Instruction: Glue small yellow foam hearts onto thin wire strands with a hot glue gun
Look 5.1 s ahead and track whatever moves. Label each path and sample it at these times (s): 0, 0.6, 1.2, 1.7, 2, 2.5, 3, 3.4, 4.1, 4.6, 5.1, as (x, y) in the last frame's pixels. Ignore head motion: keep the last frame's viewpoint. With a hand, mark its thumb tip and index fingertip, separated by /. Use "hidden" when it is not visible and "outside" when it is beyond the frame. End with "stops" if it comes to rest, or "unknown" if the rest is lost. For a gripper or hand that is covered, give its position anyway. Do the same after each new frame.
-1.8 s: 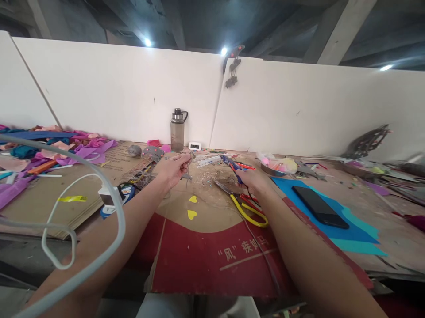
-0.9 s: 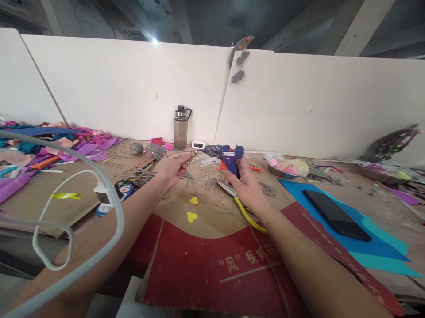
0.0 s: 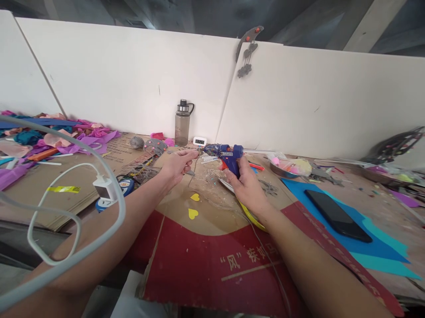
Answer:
blue hot glue gun: (228, 154) (227, 154) (226, 156) (224, 156) (224, 156) (225, 156) (226, 156) (224, 157) (230, 154) (239, 159) (242, 166)
right hand: (227, 170)/(228, 155) (227, 171)/(227, 154) (226, 171)/(226, 155) (225, 172)/(225, 156) (224, 172)/(226, 158) (225, 171)/(226, 158) (226, 171)/(226, 157) (225, 172)/(225, 157) (227, 169)/(230, 166) (235, 166)/(239, 167) (223, 161)/(228, 159)

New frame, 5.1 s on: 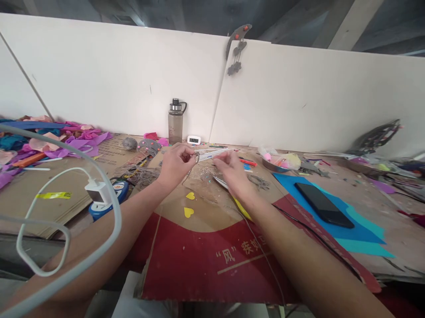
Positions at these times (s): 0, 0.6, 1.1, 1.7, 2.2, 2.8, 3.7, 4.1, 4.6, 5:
blue hot glue gun: (234, 164) (238, 179) stops
left hand: (195, 158)/(195, 156) (198, 156)/(197, 155) (201, 155)/(198, 155) (202, 155)/(198, 156) (202, 155)/(199, 157) (201, 154)/(198, 156) (202, 156)/(201, 159) (203, 157)/(202, 160) stops
right hand: (216, 159)/(222, 157) (201, 159)/(202, 157) (204, 156)/(202, 161) (206, 155)/(205, 163) (205, 155)/(206, 164) (205, 157)/(205, 161) (206, 157)/(204, 165) (205, 157)/(204, 156) (205, 159)/(204, 162) (205, 161)/(204, 164)

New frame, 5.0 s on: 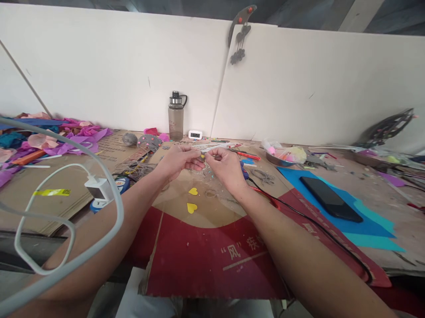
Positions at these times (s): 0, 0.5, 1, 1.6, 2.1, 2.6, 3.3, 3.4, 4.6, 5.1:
blue hot glue gun: (245, 174) (245, 174) (245, 174) (245, 174) (245, 174) (245, 174) (245, 174) (245, 174) (233, 165) (237, 141)
small wrapped foam heart with thin gray strand: (203, 156) (203, 159) (202, 159) (203, 161) (200, 153) (203, 152) (178, 134) (177, 134) (180, 137) (182, 138)
left hand: (203, 153)/(203, 157) (203, 160)/(204, 160) (201, 159)/(201, 162) (201, 163)/(202, 162) (198, 154)/(198, 155) (201, 154)/(201, 155) (181, 135)/(180, 138) (180, 134)/(179, 137) (182, 135)/(181, 142) (183, 137)/(182, 143)
right hand: (207, 156)/(206, 159) (206, 158)/(205, 162) (205, 157)/(204, 160) (206, 160)/(206, 163) (205, 159)/(204, 163) (207, 157)/(205, 161) (190, 173)/(184, 177) (189, 174)/(183, 179) (233, 168)/(236, 172) (232, 154)/(232, 152)

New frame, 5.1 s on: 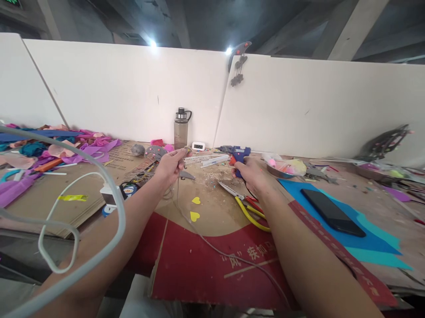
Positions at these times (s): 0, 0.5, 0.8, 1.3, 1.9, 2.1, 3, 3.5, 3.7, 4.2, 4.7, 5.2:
blue hot glue gun: (238, 154) (226, 153) (217, 153) (215, 154) (214, 156) (214, 157) (216, 155) (226, 151) (235, 162) (243, 174) stops
small wrapped foam heart with thin gray strand: (188, 150) (188, 150) (188, 149) (190, 149) (189, 150) (190, 151) (188, 150) (187, 152) (192, 153) (203, 156) (210, 159) (211, 161)
left hand: (189, 149)/(188, 154) (189, 150)/(188, 154) (189, 149)/(188, 154) (192, 150)/(190, 154) (191, 149)/(189, 154) (191, 150)/(190, 155) (191, 149)/(189, 155) (189, 151)/(188, 155) (193, 152)/(192, 157) (199, 157)/(200, 156) (209, 161)/(206, 161) (211, 164)/(208, 163)

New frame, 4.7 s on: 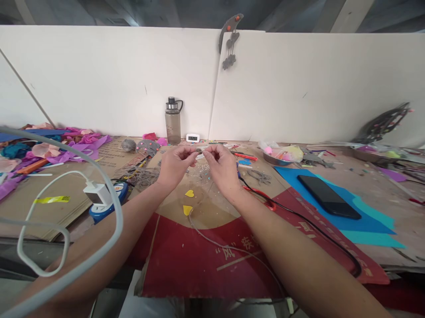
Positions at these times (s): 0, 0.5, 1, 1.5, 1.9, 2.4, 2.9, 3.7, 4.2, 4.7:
small wrapped foam heart with thin gray strand: (201, 151) (201, 152) (200, 153) (200, 156) (198, 155) (196, 152) (198, 153) (202, 160) (198, 159) (201, 163)
left hand: (199, 153)/(197, 153) (201, 156)/(198, 155) (201, 155)/(200, 155) (197, 159)/(198, 157) (195, 157)/(196, 159) (195, 152)/(194, 157) (197, 152)/(195, 159) (200, 160)/(201, 160) (197, 161)/(194, 164) (200, 163)/(202, 162)
right hand: (206, 152)/(206, 155) (207, 150)/(206, 158) (205, 151)/(205, 159) (205, 151)/(204, 160) (203, 152)/(204, 161) (201, 154)/(204, 163) (202, 154)/(206, 163) (206, 162)/(207, 163) (201, 158)/(200, 162) (207, 163)/(204, 164)

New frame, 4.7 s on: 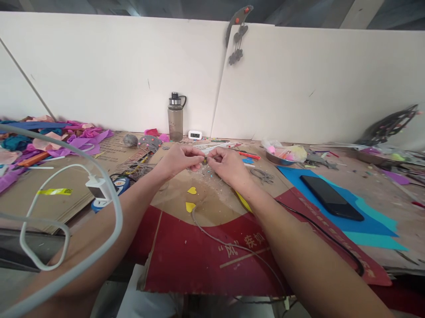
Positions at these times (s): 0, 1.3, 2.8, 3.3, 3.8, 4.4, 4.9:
blue hot glue gun: (241, 174) (241, 174) (241, 174) (233, 154) (210, 133) (208, 136) (208, 137)
small wrapped foam heart with thin gray strand: (205, 160) (204, 153) (184, 137) stops
left hand: (204, 160)/(206, 159) (205, 152)/(201, 155) (185, 136)/(184, 139) (185, 136)/(183, 142) stops
right hand: (210, 160)/(208, 161) (210, 149)/(209, 156) (230, 154)/(232, 160) (230, 160)/(232, 162) (213, 152)/(211, 138) stops

